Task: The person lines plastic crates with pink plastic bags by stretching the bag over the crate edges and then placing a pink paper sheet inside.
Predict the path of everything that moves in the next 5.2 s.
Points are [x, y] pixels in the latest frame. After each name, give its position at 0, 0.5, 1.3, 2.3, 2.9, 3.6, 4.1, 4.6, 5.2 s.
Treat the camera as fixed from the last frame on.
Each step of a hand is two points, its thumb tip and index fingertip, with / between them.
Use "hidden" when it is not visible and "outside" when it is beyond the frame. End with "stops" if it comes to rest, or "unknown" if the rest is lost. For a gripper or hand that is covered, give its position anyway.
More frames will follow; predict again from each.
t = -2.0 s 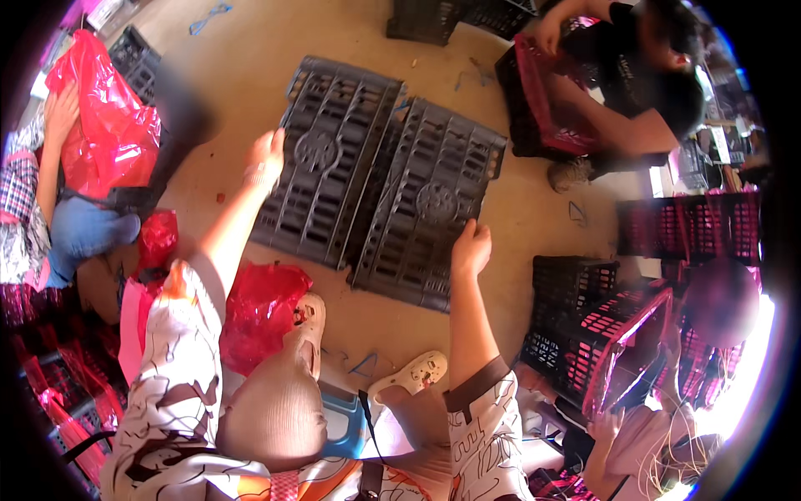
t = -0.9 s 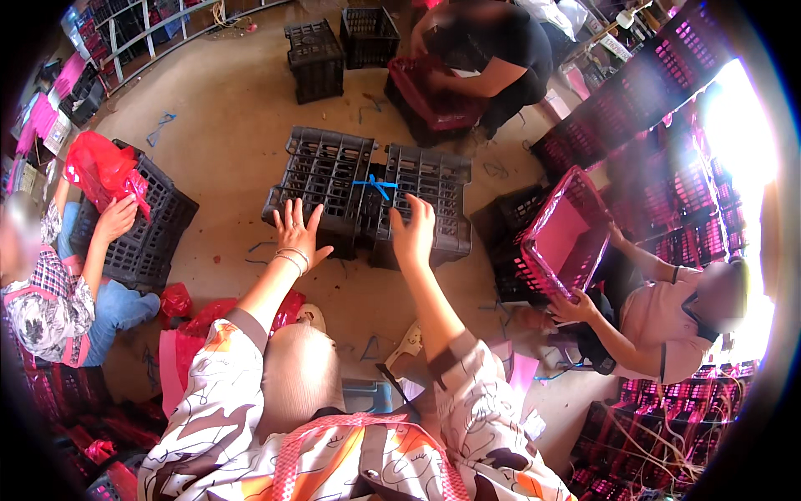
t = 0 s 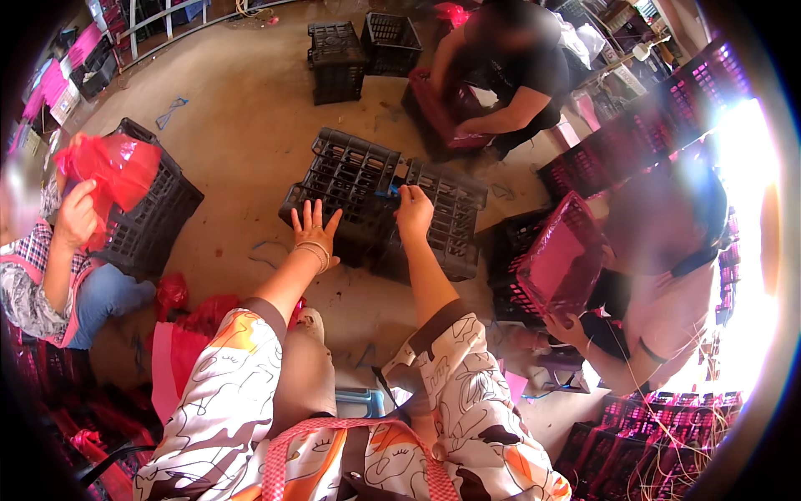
black plastic crate: [343, 190] [343, 190] [343, 190] [343, 190] [343, 190] [343, 190] [343, 190] [352, 193] [290, 189]
black plastic crate: [438, 219] [438, 219] [438, 219] [438, 219] [438, 219] [438, 219] [438, 219] [454, 230] [478, 264]
blue tie strap: [393, 190] [399, 191] [238, 261] [426, 491] hidden hidden hidden hidden hidden
left hand: [337, 260]/[336, 209] [338, 259]/[340, 207] [337, 254]/[341, 205] [387, 277]/[400, 253] [381, 380]/[387, 374] [385, 350]/[390, 342] [384, 225]/[377, 187] [333, 207]/[315, 181] [238, 192]/[235, 192]
right hand: [404, 188]/[400, 194] [421, 191]/[410, 197] [233, 349]/[220, 337] [413, 492]/[410, 488] [439, 442]/[445, 445] unknown

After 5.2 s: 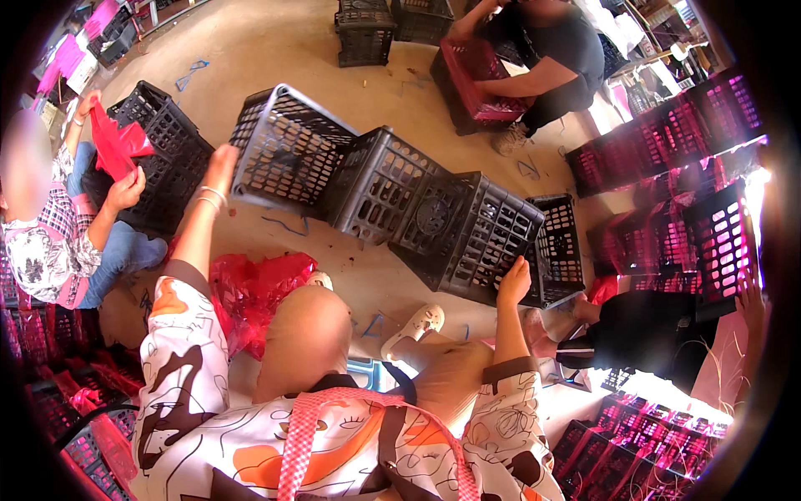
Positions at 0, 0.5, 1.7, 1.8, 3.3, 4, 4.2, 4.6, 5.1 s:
black plastic crate: [290, 148] [278, 176] stops
black plastic crate: [394, 194] [403, 187] [420, 148] [395, 83] [271, 117] stops
black plastic crate: [482, 238] [482, 248] [517, 263] [495, 253] [424, 266] [401, 233] stops
pink plastic bag: hidden hidden hidden hidden hidden [266, 299] [267, 303] [288, 281] [285, 271]
left hand: [237, 150]/[234, 150] [303, 134]/[284, 116] [355, 99]/[356, 77] [336, 35]/outside [343, 250]/[341, 258] [229, 291]/[217, 274] [243, 315]/[229, 289] [295, 292]/[281, 284] [308, 328]/[313, 321]
right hand: [522, 257]/[516, 264] [531, 269]/[526, 273] [539, 301]/[528, 306] [540, 302]/[529, 305] [505, 274]/[479, 276] [489, 264]/[488, 258] [498, 286]/[497, 278] [480, 289]/[478, 284] [433, 295]/[446, 265]

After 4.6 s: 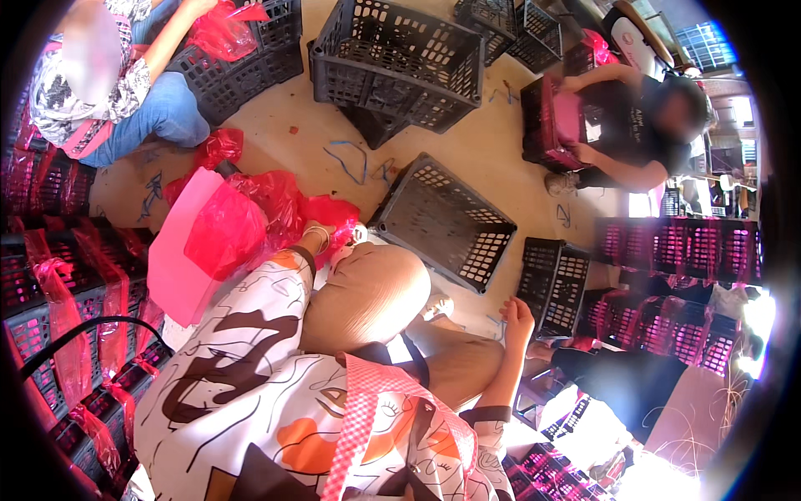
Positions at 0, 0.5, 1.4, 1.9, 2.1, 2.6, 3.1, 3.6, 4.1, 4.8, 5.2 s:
pink plastic bag: [325, 219] [392, 209] [452, 333] [472, 355] [469, 361] [474, 378] [487, 327] [481, 272] [479, 259] [496, 262] [477, 294]
left hand: [333, 232]/[320, 218] [411, 270]/[420, 266] [500, 341]/[511, 343] [468, 368]/[479, 315] [406, 315]/[427, 298] [473, 417]/[494, 411] [499, 259]/[516, 265] [488, 143]/[501, 147] [542, 237]/[546, 230] [564, 209]/[580, 182] [524, 294]/[517, 287]
right hand: [513, 303]/[510, 298] [488, 289]/[506, 270] [470, 372]/[475, 366] [531, 407]/[531, 403] [542, 420]/[542, 418] [493, 409]/[500, 406] [536, 403]/[537, 400] outside/[518, 487] [511, 319]/[506, 310] [528, 338]/[535, 341] [540, 301]/[525, 309]

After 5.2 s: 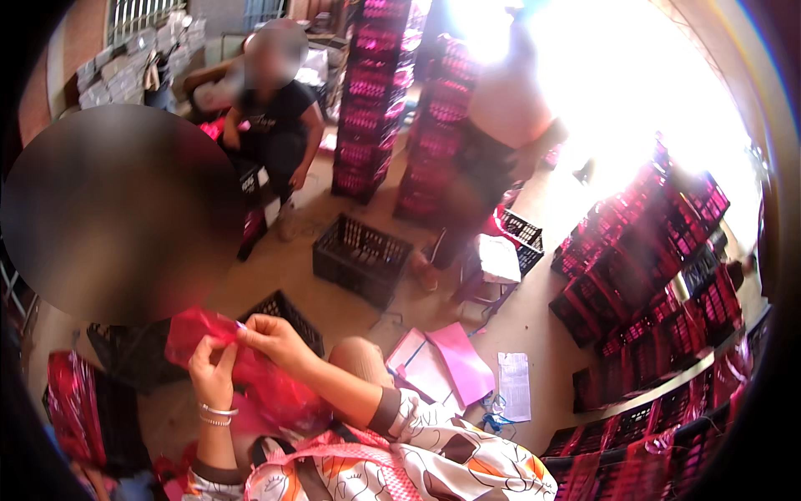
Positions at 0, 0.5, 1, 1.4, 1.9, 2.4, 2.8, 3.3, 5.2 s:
pink plastic bag: [250, 369] [266, 345] [249, 341] [244, 339] [266, 346] [266, 332] [264, 327] [275, 339] [340, 339]
left hand: [233, 344]/[226, 348] [209, 321]/[212, 314] [191, 302]/[194, 294] [137, 285]/[140, 275] [301, 329]/[262, 276] [263, 298]/[253, 290] [248, 298]/[224, 277] [230, 335]/[233, 334] [312, 365]/[309, 365]
right hand: [240, 333]/[249, 344] [309, 304]/[298, 308] [290, 321]/[290, 290] [320, 372]/[315, 367] [296, 296]/[285, 305] [302, 337]/[303, 341] [301, 337]/[305, 340] [333, 313]/[329, 317] [381, 325]/[396, 289]

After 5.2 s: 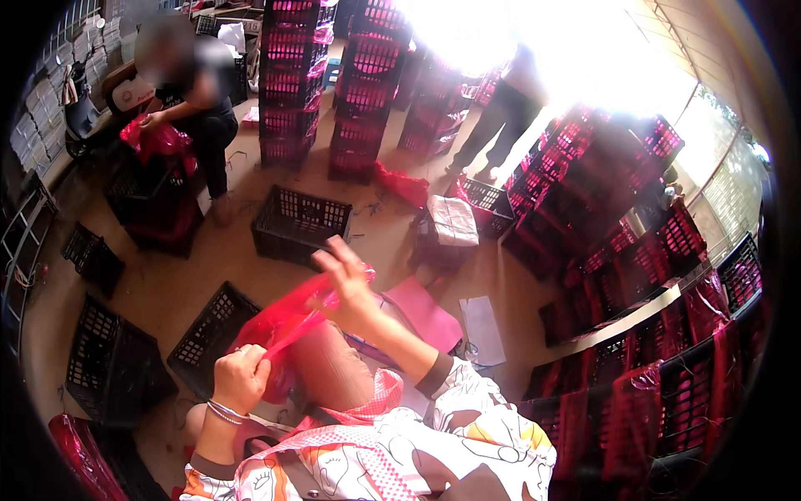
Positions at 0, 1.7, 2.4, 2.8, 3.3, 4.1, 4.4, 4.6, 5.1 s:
pink plastic bag: [285, 326] [264, 344] [253, 324] [262, 328] [251, 371] [246, 368] [234, 390] [224, 402] [225, 411]
left hand: [265, 360]/[261, 360] [154, 311]/[155, 309] [143, 322]/[150, 331] [169, 351]/[162, 343] [158, 407]/[164, 396] [160, 426]/[158, 420] [112, 424]/[111, 415] [110, 433]/[115, 424] [119, 441]/[118, 432]
right hand: [325, 300]/[331, 259] [318, 284]/[319, 287] [367, 261]/[365, 256] [370, 240]/[370, 236] [384, 406]/[360, 383] [279, 238]/[275, 249] [304, 297]/[296, 282] [237, 335]/[204, 312] [277, 332]/[271, 327]

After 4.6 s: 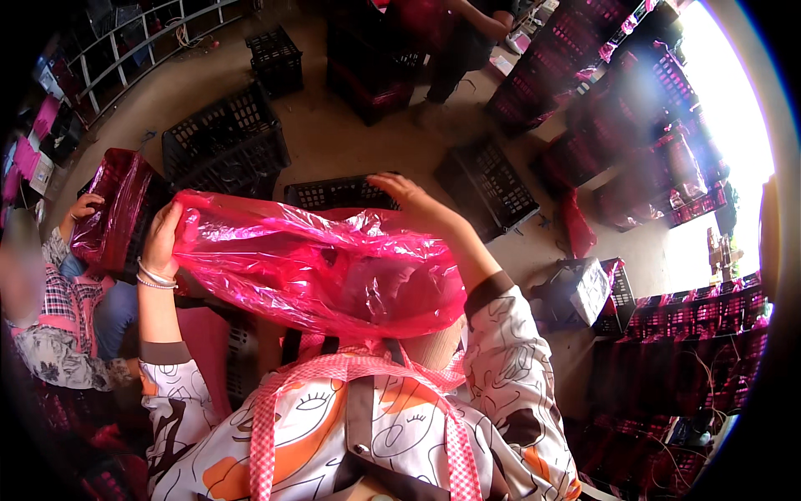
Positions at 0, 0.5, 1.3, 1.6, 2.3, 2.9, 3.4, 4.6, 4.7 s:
pink plastic bag: [323, 266] [316, 272] [366, 165] [350, 173] [344, 233] [316, 236] [321, 238] [348, 236] [339, 248]
left hand: [175, 202]/[190, 199] [180, 216]/[185, 208] [143, 100]/[149, 73] [215, 261]/[221, 257] [196, 237]/[203, 236] [206, 294]/[210, 288] [292, 243]/[297, 235] [269, 197]/[274, 191] [256, 221]/[261, 218]
right hand: [385, 222]/[374, 180] [416, 248]/[413, 239] [577, 123]/[571, 105] [472, 233]/[469, 223] [491, 214]/[489, 214] [401, 178]/[392, 180] [358, 237]/[353, 238] [419, 181]/[418, 181] [408, 190]/[408, 192]

